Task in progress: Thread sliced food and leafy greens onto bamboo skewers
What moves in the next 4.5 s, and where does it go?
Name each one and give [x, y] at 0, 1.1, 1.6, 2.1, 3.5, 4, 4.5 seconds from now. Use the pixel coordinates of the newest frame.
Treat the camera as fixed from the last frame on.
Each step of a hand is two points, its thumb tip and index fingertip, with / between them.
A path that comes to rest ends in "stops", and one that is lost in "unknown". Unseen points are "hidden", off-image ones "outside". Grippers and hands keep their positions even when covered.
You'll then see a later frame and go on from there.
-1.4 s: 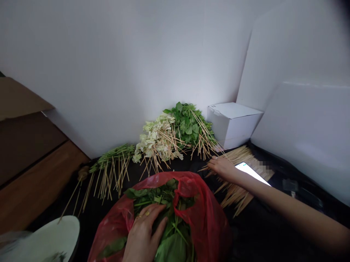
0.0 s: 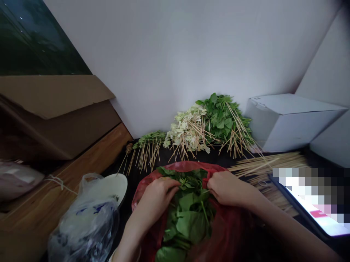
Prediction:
bamboo skewer: hidden [213, 181] [215, 199] hidden [232, 214] hidden hidden
short thin green stem: hidden hidden hidden hidden hidden [193, 200] [203, 202]
bunch of loose leafy greens: [186, 211] [183, 214] [180, 215] [186, 195] [189, 211] [194, 222] [194, 222]
left hand: [176, 188]/[182, 188] [143, 208]/[140, 202] [168, 248]/[178, 246] [167, 258]/[178, 255] [183, 213]/[192, 194] [181, 201]/[187, 201] [201, 210]/[203, 205]
right hand: [211, 189]/[214, 194] [204, 183]/[204, 191] [193, 227]/[189, 209] [206, 174]/[206, 176] outside/[202, 233] [213, 185]/[202, 196] [211, 191]/[193, 177]

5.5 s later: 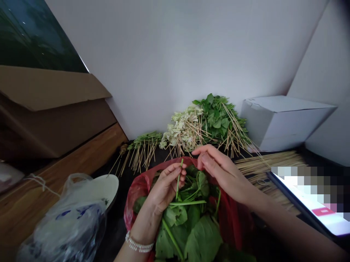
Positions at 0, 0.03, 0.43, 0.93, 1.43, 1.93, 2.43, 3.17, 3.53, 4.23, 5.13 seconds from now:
bamboo skewer: hidden hidden hidden [206, 167] [210, 179] [210, 169] [222, 176] [224, 178] [223, 183] [222, 162] [219, 169]
short thin green stem: [179, 180] [179, 180] [188, 180] [175, 173] [179, 197] [173, 182] [170, 182] [173, 183] [178, 187] [195, 164] [191, 177]
long straight green stem: [188, 203] [188, 203] [188, 203] [188, 203] [188, 203] [188, 203] [188, 203] [188, 203] [188, 203] [190, 196] [177, 193]
left hand: [184, 168]/[186, 166] [184, 168]/[186, 166] [192, 183]/[193, 178] [167, 168]/[166, 166] [160, 162]/[175, 176] [179, 174]/[180, 169] [173, 170]/[173, 166] [176, 173]/[177, 169] [185, 178]/[182, 174] [187, 200]/[190, 197] [183, 190]/[181, 171]
right hand: [200, 157]/[193, 159] [200, 157]/[191, 154] [194, 161]/[189, 148] [191, 171]/[190, 174] [192, 187]/[192, 191] [197, 164]/[195, 170] [195, 172]/[188, 176] [195, 173]/[187, 176] [189, 175]/[188, 180] [206, 157]/[202, 162] [200, 164]/[191, 161]

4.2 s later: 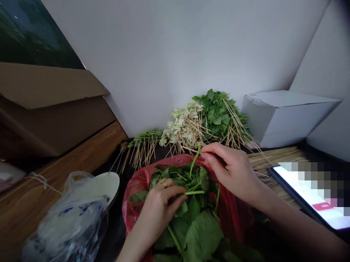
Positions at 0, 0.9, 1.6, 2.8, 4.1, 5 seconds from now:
bamboo skewer: [221, 159] [219, 166] [216, 172] [216, 172] hidden hidden
short thin green stem: [194, 161] [190, 173] [188, 177] [186, 179] [201, 148] [190, 160]
long straight green stem: [189, 193] [177, 190] [171, 193] [183, 193] [191, 157] [189, 170]
slender stem with round leaf: hidden hidden hidden hidden [182, 172] [176, 183]
left hand: [187, 196]/[190, 193] [182, 187]/[181, 168] [176, 176]/[177, 166] [175, 175]/[176, 167] [170, 176]/[173, 177] [165, 169]/[164, 163]
right hand: [205, 154]/[201, 159] [199, 161]/[190, 158] [195, 166]/[191, 173] [192, 170]/[192, 178] [208, 148]/[209, 158] [203, 157]/[200, 161]

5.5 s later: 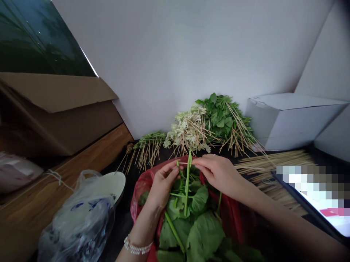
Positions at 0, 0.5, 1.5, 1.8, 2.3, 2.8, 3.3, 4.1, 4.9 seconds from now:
bamboo skewer: [220, 167] [220, 169] [220, 170] [222, 171] [225, 176] [219, 167] [220, 167] [221, 165] [219, 176]
short thin green stem: [189, 171] [189, 173] [189, 174] [189, 175] [187, 176] [188, 173] [189, 172] [187, 170] [183, 177]
long straight green stem: [187, 185] [188, 187] [187, 187] [187, 189] [187, 191] [187, 187] [187, 185] [183, 186] [181, 192]
thin green stem with leaf: [178, 195] [178, 195] [178, 195] [178, 195] [178, 195] [178, 195] [178, 198] [172, 178] [172, 178]
left hand: [183, 169]/[181, 162] [181, 170]/[178, 165] [178, 169]/[177, 166] [179, 169]/[178, 167] [182, 171]/[182, 173] [171, 167]/[175, 165] [173, 199]/[178, 199] [165, 175]/[164, 171] [169, 172]/[167, 167]
right hand: [198, 166]/[190, 167] [199, 167]/[192, 169] [199, 169]/[191, 169] [201, 170]/[192, 170] [200, 174]/[191, 175] [200, 167]/[191, 168] [201, 166]/[192, 167] [200, 164]/[191, 166] [196, 171]/[187, 172]

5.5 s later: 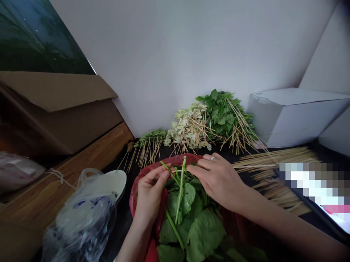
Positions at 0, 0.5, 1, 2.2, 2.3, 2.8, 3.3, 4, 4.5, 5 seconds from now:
bamboo skewer: [220, 174] [220, 174] [220, 175] [221, 154] [221, 154] [219, 158] [218, 168] [218, 168] [219, 173] [222, 175]
short thin green stem: [183, 175] [182, 176] [182, 177] [194, 155] [195, 154] [193, 162] [185, 175] [186, 172] [182, 176] [183, 178]
long straight green stem: [180, 191] [180, 191] [180, 192] [192, 168] [192, 168] [192, 178] [187, 193] [186, 190] [182, 194] [183, 197]
slender stem with round leaf: [182, 183] [181, 183] [182, 184] [195, 165] [195, 165] [196, 172] [189, 185] [189, 183] [185, 185] [187, 189]
thin green stem with leaf: [173, 177] [173, 176] [174, 176] [188, 157] [188, 157] [186, 161] [181, 178] [180, 175] [177, 181] [181, 182]
thick green stem with leaf: [175, 229] [175, 229] [175, 229] [177, 228] [176, 207] [165, 183] [168, 186] [167, 185] [169, 184] [175, 188]
left hand: [170, 170]/[169, 166] [172, 173]/[169, 171] [173, 174]/[170, 174] [168, 213]/[176, 214] [169, 204]/[175, 204] [166, 179]/[163, 173] [172, 177]/[169, 166] [172, 174]/[169, 167] [173, 172]/[172, 169] [180, 174]/[179, 173]
right hand: [196, 170]/[187, 170] [195, 170]/[186, 170] [196, 173]/[185, 172] [207, 151]/[201, 156] [208, 152]/[201, 156] [204, 156]/[198, 159] [197, 168]/[189, 170] [199, 167]/[189, 168] [197, 172]/[185, 172] [197, 176]/[186, 177]

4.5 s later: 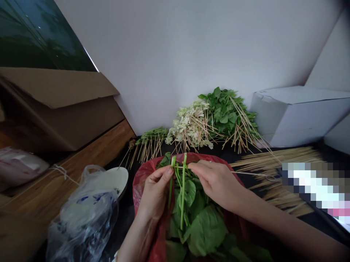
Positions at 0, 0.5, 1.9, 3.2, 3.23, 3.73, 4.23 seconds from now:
bamboo skewer: [221, 171] [224, 174] [230, 147] [225, 151] [225, 152] [229, 149] [230, 149]
short thin green stem: [184, 174] [184, 176] [209, 152] [202, 155] [202, 156] [205, 152] [208, 151]
long straight green stem: [183, 191] [184, 195] [208, 168] [202, 172] [202, 172] [205, 165] [209, 162]
slender stem with round leaf: [187, 183] [189, 187] [213, 163] [207, 167] [207, 167] [208, 164] [210, 159]
thin green stem with leaf: [179, 178] [182, 180] [203, 157] [198, 160] [198, 161] [201, 156] [204, 154]
thick green stem with leaf: [171, 182] [176, 186] [197, 149] [194, 157] [194, 157] [197, 153] [198, 150]
broad green leaf with stalk: hidden hidden hidden [184, 220] [184, 220] [189, 194] hidden
left hand: [175, 170]/[173, 167] [181, 172]/[181, 171] [174, 174]/[179, 171] [135, 250]/[156, 254] [147, 247]/[164, 246] [178, 188]/[181, 192] unknown
right hand: [199, 170]/[187, 170] [199, 174]/[187, 175] [217, 143]/[213, 148] [209, 149]/[207, 155] [209, 149]/[206, 155] [212, 145]/[211, 151] [215, 142]/[212, 148]

